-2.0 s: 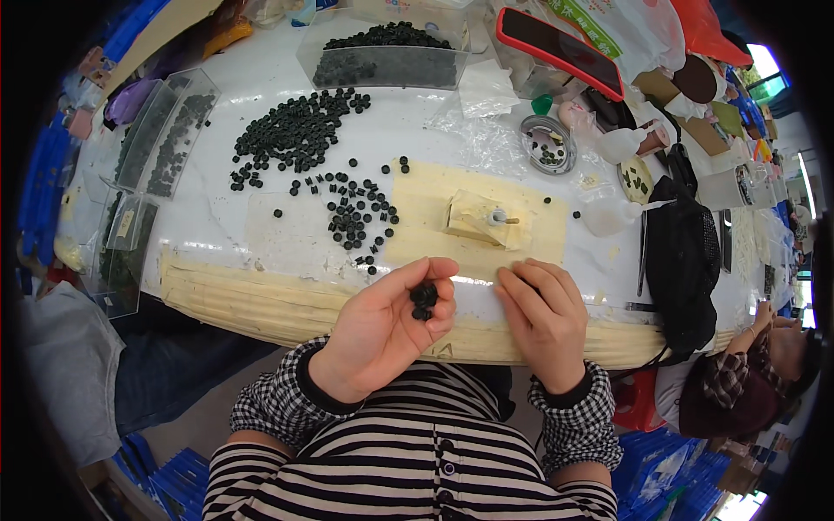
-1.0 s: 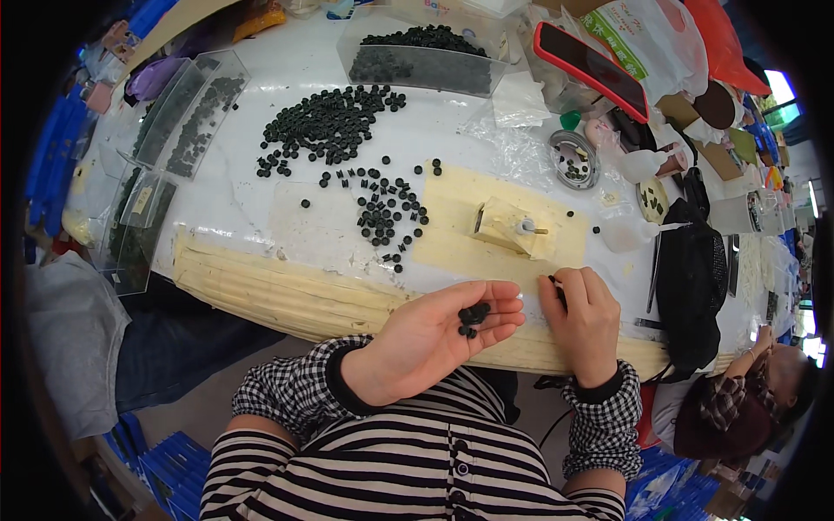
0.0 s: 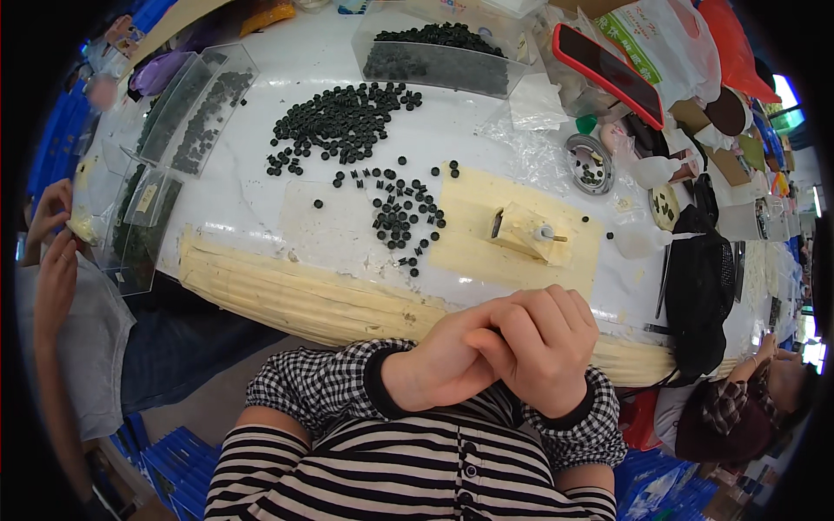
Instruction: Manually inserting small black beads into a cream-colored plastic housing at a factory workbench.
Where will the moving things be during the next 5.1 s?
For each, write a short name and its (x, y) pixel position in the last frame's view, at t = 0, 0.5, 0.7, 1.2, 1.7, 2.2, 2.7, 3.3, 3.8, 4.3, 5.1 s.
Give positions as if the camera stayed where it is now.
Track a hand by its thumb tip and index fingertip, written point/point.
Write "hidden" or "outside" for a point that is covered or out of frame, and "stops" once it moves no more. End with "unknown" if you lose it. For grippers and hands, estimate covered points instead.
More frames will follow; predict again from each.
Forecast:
handful of black beads: (475, 315) (468, 311) (462, 316) (462, 323) (365, 282) (352, 274) (378, 294) (363, 284) (400, 312) (405, 309) hidden
small black bead: hidden hidden hidden hidden hidden hidden hidden hidden (448, 273) (451, 278) (456, 290)
left hand: (509, 296)/(535, 310) (470, 270)/(503, 282) (468, 275)/(502, 291) (469, 283)/(506, 297) (363, 240)/(388, 256) (343, 235)/(370, 236) (367, 252)/(399, 261) (359, 238)/(386, 249) (424, 260)/(442, 275) (429, 263)/(446, 281) (442, 276)/(443, 293)
right hand: (468, 328)/(509, 324) (595, 334)/(602, 296) (593, 334)/(589, 298) (545, 336)/(540, 310) (474, 285)/(455, 246) (465, 291)/(457, 255) (455, 257)/(439, 218) (446, 248)/(444, 238) (454, 283)/(461, 265) (456, 288)/(459, 270) (453, 295)/(469, 296)

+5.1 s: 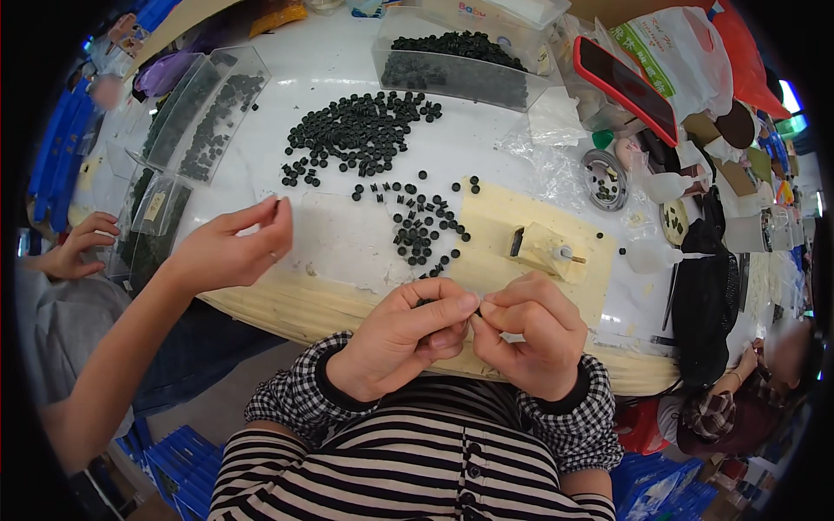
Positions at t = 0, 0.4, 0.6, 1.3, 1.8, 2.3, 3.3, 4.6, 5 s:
small black bead: (478, 309) (478, 300) (479, 300) (481, 297) (480, 298) (482, 293) (482, 287) (493, 291) (497, 293)
left hand: (464, 295)/(465, 311) (461, 288)/(464, 305) (463, 286)/(468, 303) (457, 274)/(487, 302) (467, 276)/(473, 304) (463, 279)/(476, 296) (460, 284)/(486, 280) (473, 298)/(488, 282) (486, 309)/(492, 286)
right hand: (474, 313)/(491, 316) (478, 307)/(489, 293) (479, 307)/(490, 292) (479, 309)/(493, 292) (481, 310)/(492, 290) (485, 303)/(493, 286) (489, 295)/(498, 277) (498, 301)/(509, 289) (500, 300)/(511, 289)

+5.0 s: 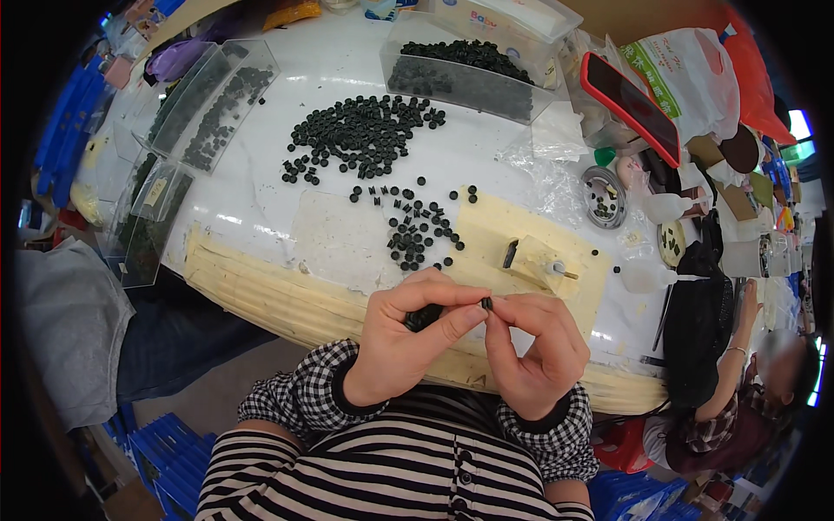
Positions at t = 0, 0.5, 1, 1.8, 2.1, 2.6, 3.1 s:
left hand: (475, 319)/(483, 296) (477, 320)/(486, 296) (478, 320)/(486, 297) (476, 320)/(480, 302) (473, 317)/(481, 301) (465, 308)/(484, 305) (467, 305)/(481, 314)

